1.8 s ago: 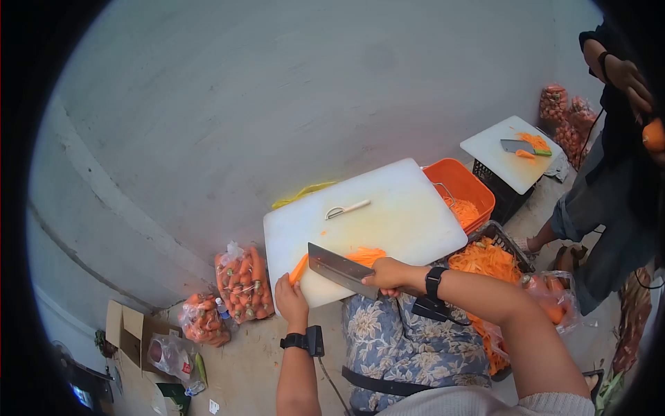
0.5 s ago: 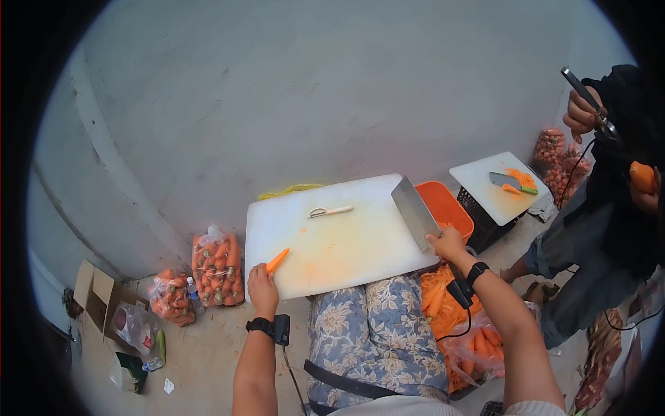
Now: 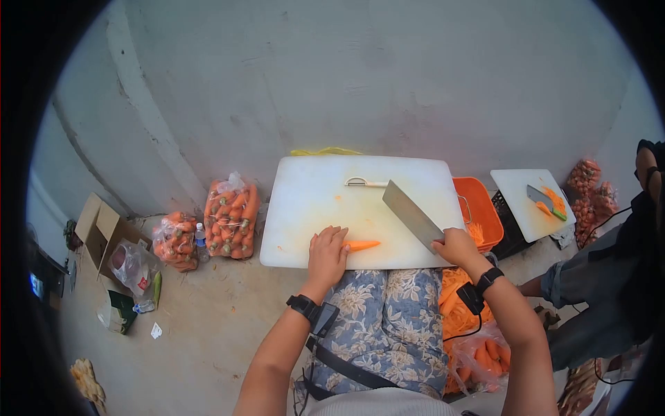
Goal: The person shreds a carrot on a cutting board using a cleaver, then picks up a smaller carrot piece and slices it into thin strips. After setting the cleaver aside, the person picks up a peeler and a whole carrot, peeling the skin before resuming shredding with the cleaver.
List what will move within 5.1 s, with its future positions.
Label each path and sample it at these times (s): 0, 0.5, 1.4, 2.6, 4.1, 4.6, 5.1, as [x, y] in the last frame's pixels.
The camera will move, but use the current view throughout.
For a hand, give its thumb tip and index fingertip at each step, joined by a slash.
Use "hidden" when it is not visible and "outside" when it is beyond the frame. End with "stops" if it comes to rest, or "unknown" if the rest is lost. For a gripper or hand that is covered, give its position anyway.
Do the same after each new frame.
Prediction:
steel cleaver: [412, 216] [396, 237] [376, 270] [351, 275] [369, 273] [354, 271] [327, 262]
peeled carrot piece: [356, 245] [360, 251] hidden hidden [363, 257] [362, 258] [357, 255]
left hand: [346, 246]/[345, 231] [357, 257]/[358, 247] [357, 274]/[361, 266] [366, 284]/[370, 274] [360, 275]/[364, 267] stops
right hand: [433, 242]/[441, 243] [430, 265]/[434, 261] [429, 276]/[414, 259] [413, 271]/[395, 253] [419, 274]/[406, 258] [411, 269]/[397, 254] [385, 264]/[376, 252]

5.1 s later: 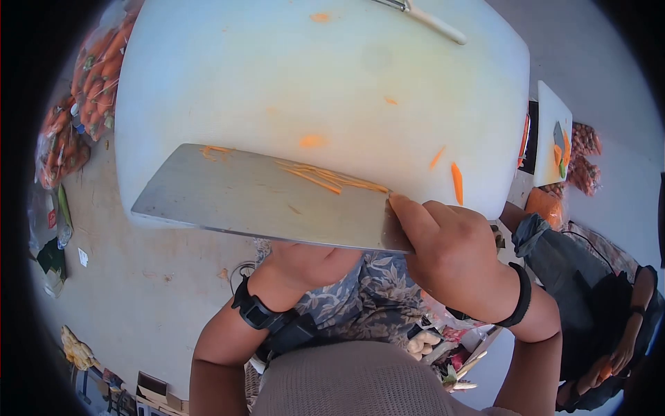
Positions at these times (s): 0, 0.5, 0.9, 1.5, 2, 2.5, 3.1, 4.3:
steel cleaver: [272, 199] [445, 169] [531, 140] [353, 206] [348, 211] [356, 232] [306, 196] [464, 133]
peeled carrot piece: [348, 185] [340, 184] [360, 193] [366, 186] [363, 188] [360, 190] hidden [377, 195]
left hand: [349, 231]/[366, 220] [353, 210]/[366, 207] [342, 209]/[355, 201] [335, 215]/[349, 203] [340, 231]/[357, 222] [344, 249]/[348, 213] [338, 221]/[356, 211] [355, 205]/[366, 195]
right hand: [413, 237]/[401, 203] [484, 232]/[490, 228] [526, 210]/[526, 212] [457, 264]/[452, 237] [460, 261]/[451, 225] [472, 284]/[465, 241] [422, 236]/[425, 219] [482, 202]/[480, 198]

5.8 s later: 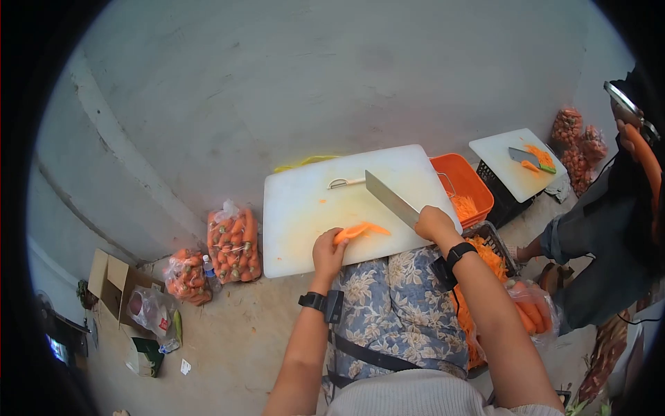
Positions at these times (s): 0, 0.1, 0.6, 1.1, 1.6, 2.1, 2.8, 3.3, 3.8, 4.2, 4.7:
steel cleaver: [391, 200] [391, 198] [393, 199] [382, 215] [389, 220] [371, 245] [358, 264] [375, 269] [374, 273] [350, 263] [368, 272]
peeled carrot piece: [351, 233] [347, 228] [324, 226] [359, 237] [360, 241] [360, 249] [366, 251] [374, 257] [373, 252] stops
left hand: [346, 239]/[339, 230] [336, 232]/[335, 229] [306, 229]/[321, 230] [351, 250]/[348, 239] [356, 250]/[354, 245] [356, 259]/[354, 249] [363, 272]/[362, 263] [370, 277]/[366, 269] [366, 278]/[359, 260] [364, 267]/[360, 251] [369, 275]/[364, 255]
right hand: [422, 227]/[424, 224] [422, 226]/[424, 224] [419, 226]/[430, 224] [417, 237]/[423, 236] [425, 242]/[423, 231] [417, 249]/[406, 236] [418, 256]/[397, 237] [434, 258]/[413, 239] [431, 257]/[415, 242] [406, 251]/[394, 241] [427, 255]/[412, 241]

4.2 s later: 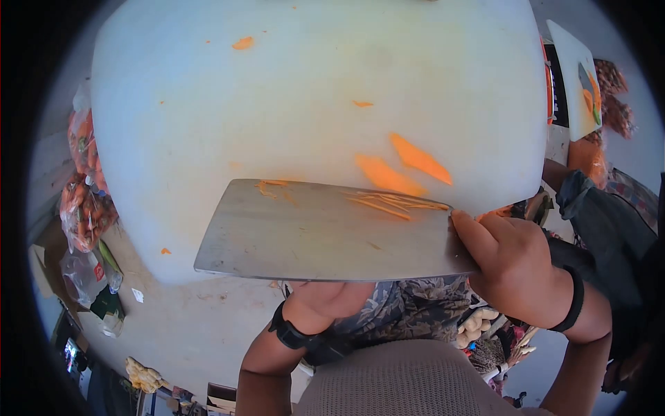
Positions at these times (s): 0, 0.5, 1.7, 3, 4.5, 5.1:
steel cleaver: [332, 231] [375, 259] [375, 250] [342, 235] [345, 240] [358, 248]
peeled carrot piece: [387, 202] [386, 203] [382, 202] [372, 200] stops
left hand: [369, 252]/[370, 229] [376, 264]/[375, 231] [366, 257]/[372, 242] [349, 233]/[366, 222] [358, 245]/[369, 239] [368, 255]/[368, 232]
right hand: [474, 254]/[458, 217] [509, 295]/[498, 250] [515, 296]/[503, 250] [479, 274]/[478, 272] [483, 278]/[482, 255] [496, 278]/[489, 244]

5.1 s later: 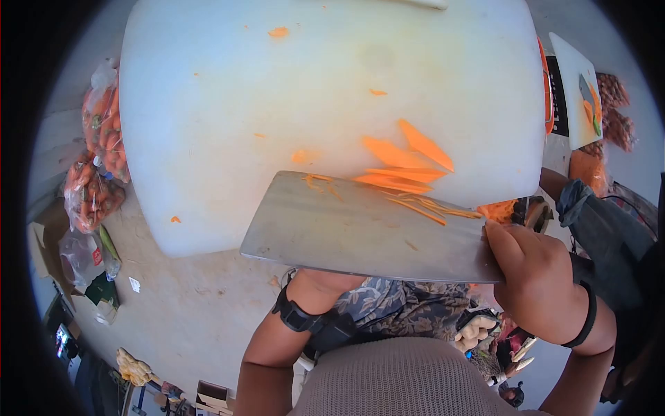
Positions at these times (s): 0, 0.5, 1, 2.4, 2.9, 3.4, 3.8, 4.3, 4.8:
steel cleaver: [367, 229] [323, 199] [352, 218] [330, 236] [354, 238] [353, 244] [334, 227] [319, 176] [350, 103]
peeled carrot piece: [380, 183] [380, 182] [379, 181] [367, 183] [372, 180] [377, 185] [380, 185] [384, 185] [389, 185]
left hand: [376, 238]/[377, 215] [371, 225]/[385, 218] [372, 231]/[382, 222] [370, 249]/[370, 221] [360, 261]/[355, 229] [366, 263]/[362, 234] [382, 257]/[381, 234] [371, 210]/[384, 203] [382, 198]/[390, 173]
right hand: [498, 262]/[491, 227] [453, 226]/[461, 218] [492, 264]/[484, 232] [485, 263]/[469, 223] [501, 263]/[482, 220] [504, 261]/[486, 221] [482, 241]/[466, 213] [453, 206]/[446, 192] [434, 183]/[437, 166]

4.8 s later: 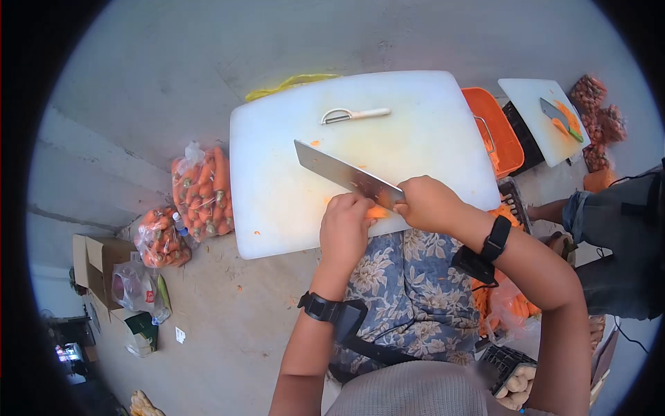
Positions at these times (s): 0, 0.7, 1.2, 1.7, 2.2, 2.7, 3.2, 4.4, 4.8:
steel cleaver: [346, 174] [342, 213] [357, 228] [338, 229] [348, 233] [357, 239] [322, 233] [363, 246] [338, 238]
left hand: [371, 222]/[370, 204] [359, 228]/[363, 218] [362, 240]/[366, 227] [363, 240]/[366, 228] [363, 244]/[366, 233] [367, 242]/[366, 227] [360, 236]/[362, 222] [377, 256]/[378, 236] [364, 243]/[363, 228]
right hand: [399, 208]/[402, 201] [415, 234]/[414, 228] [428, 240]/[427, 233] [408, 236]/[403, 224] [412, 232]/[407, 220] [428, 239]/[414, 220] [391, 230]/[386, 219] [441, 235]/[410, 213] [422, 230]/[395, 215]

